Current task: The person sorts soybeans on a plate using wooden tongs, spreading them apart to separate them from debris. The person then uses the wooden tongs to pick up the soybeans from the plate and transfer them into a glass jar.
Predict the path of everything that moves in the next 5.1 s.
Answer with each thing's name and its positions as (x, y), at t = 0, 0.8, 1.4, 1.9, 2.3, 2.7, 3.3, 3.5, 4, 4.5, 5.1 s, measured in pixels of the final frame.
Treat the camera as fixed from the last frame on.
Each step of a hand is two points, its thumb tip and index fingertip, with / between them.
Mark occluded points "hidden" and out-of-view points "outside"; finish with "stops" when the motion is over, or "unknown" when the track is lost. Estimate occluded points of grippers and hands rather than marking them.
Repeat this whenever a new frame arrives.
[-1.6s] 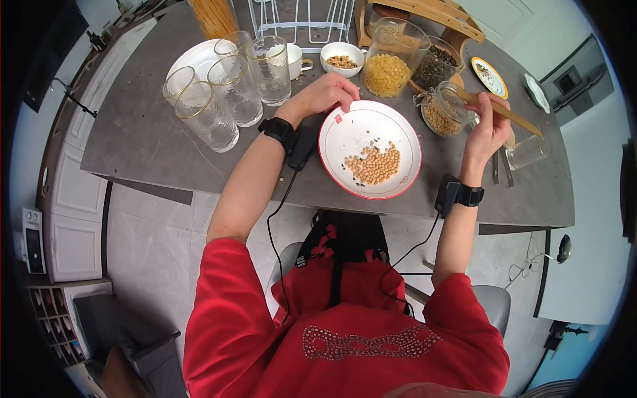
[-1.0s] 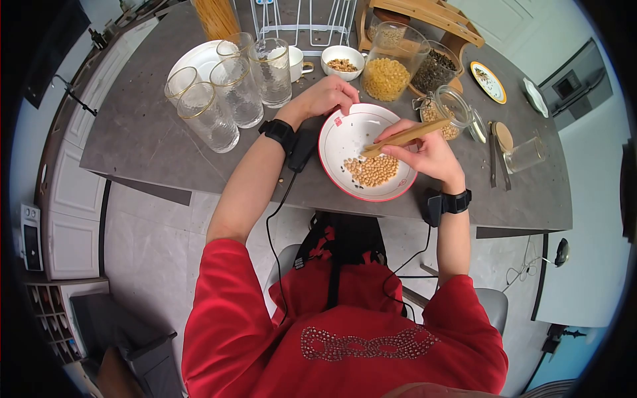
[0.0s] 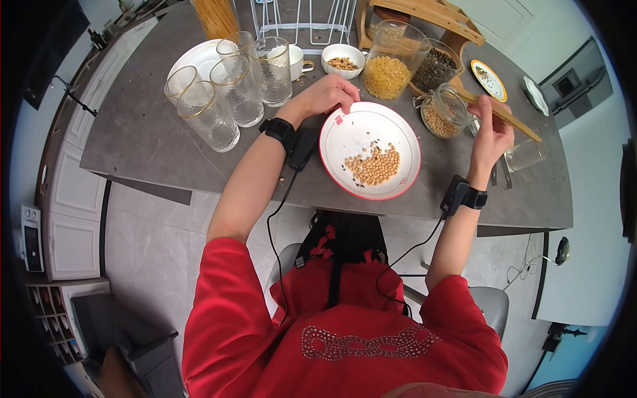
wooden tongs: (500, 113) (408, 136) (395, 135) (420, 118) (389, 133) (492, 115) (411, 130) (409, 131) (493, 119) (433, 130) (501, 124)
right hand: (479, 100)/(481, 95) (389, 149)/(383, 139) (375, 147)/(369, 131) (394, 126)/(389, 115) (370, 146)/(365, 131) (472, 100)/(467, 96) (392, 139)/(390, 129) (391, 141)/(388, 132) (468, 101)/(470, 93) (412, 138)/(410, 128) (472, 106)/(475, 99)

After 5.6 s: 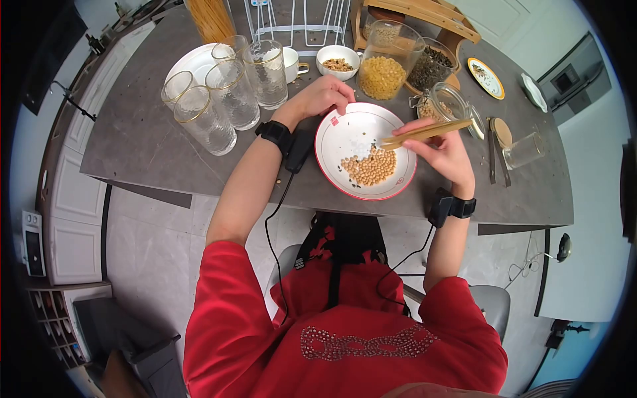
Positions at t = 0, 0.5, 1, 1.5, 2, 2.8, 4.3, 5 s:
wooden tongs: (426, 132) (413, 136) (458, 115) (433, 127) (421, 132) (427, 133) (422, 135) (419, 137)
right hand: (408, 140)/(404, 127) (394, 149)/(389, 137) (433, 114)/(433, 103) (416, 129)/(416, 118) (401, 140)/(399, 131) (407, 143)/(404, 131) (403, 144)/(401, 134) (397, 146)/(394, 130)

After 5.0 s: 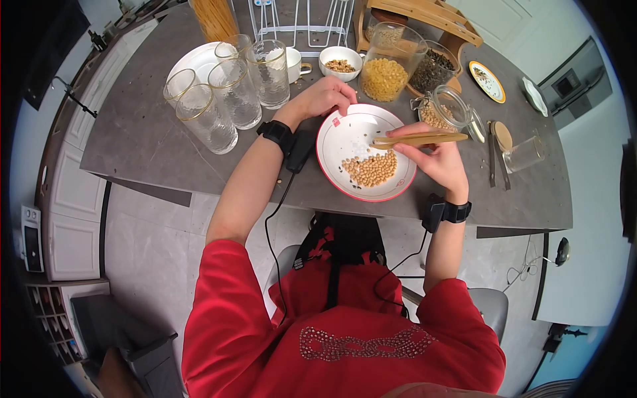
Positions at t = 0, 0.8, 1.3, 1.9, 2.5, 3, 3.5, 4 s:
wooden tongs: (420, 139) (484, 122) (401, 150) (489, 124) (411, 107) (431, 114) (425, 105) (421, 100)
left hand: (342, 112)/(351, 113) (343, 111)/(352, 113) (342, 112)/(351, 113) (343, 112)/(352, 113) (343, 113)/(353, 112) (345, 114)/(353, 114) (358, 100)/(359, 109) (358, 97)/(355, 109)
right hand: (398, 148)/(396, 132) (466, 112)/(466, 107) (379, 161)/(375, 148) (475, 109)/(476, 106) (383, 121)/(385, 110) (403, 109)/(406, 100) (400, 104)/(401, 104) (400, 99)/(400, 101)

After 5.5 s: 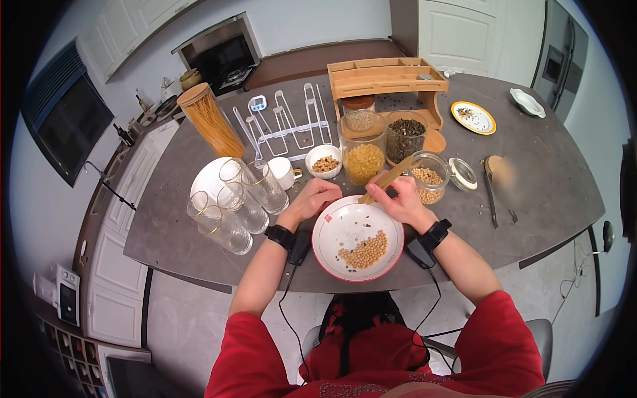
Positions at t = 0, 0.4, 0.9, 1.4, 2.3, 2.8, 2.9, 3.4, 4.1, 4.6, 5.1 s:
wooden tongs: (387, 179) (387, 179) (387, 180) (387, 180) (384, 182) (379, 194) (372, 201) (363, 219) (366, 220) (467, 136) (387, 194)
right hand: (369, 188)/(371, 188) (368, 191)/(369, 185) (370, 188)/(372, 188) (369, 189)/(371, 189) (365, 193)/(366, 188) (361, 208)/(362, 203) (360, 216)/(359, 208) (358, 236)/(353, 227) (359, 238)/(352, 229) (452, 131)/(449, 133) (370, 204)/(371, 198)

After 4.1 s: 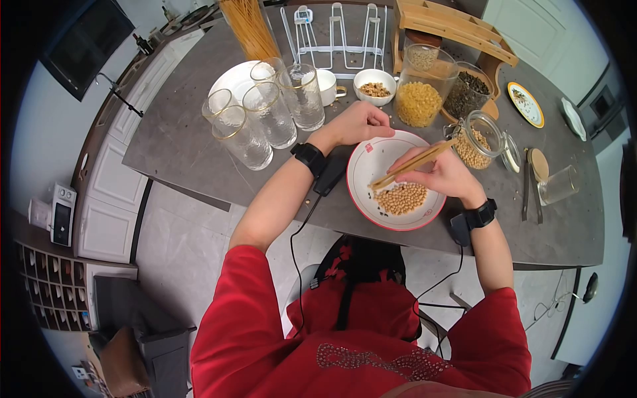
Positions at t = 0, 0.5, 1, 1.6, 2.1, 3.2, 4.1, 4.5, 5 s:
wooden tongs: (414, 164) (535, 119) (451, 142) (449, 134) (466, 132) (508, 120) (512, 116) (477, 130) (410, 171)
right hand: (401, 181)/(397, 169) (523, 107)/(518, 108) (430, 147)/(431, 141) (431, 138)/(430, 135) (444, 130)/(446, 127) (490, 116)/(488, 116) (493, 110)/(490, 110) (458, 133)/(458, 131) (397, 189)/(392, 174)

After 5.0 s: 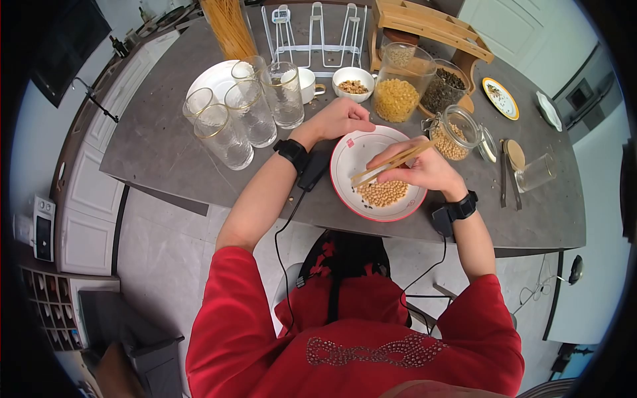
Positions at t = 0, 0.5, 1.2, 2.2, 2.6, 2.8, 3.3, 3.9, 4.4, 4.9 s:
wooden tongs: (392, 163) (394, 156) (393, 158) (412, 151) (399, 154) (451, 121) (440, 132) (432, 147) (433, 146) (427, 147)
right hand: (381, 181)/(375, 167) (378, 173)/(373, 160) (381, 174)/(376, 164) (392, 162)/(390, 152) (383, 174)/(382, 165) (430, 125)/(429, 123) (421, 139)/(422, 139) (415, 162)/(414, 157) (418, 159)/(415, 151) (413, 165)/(408, 157)

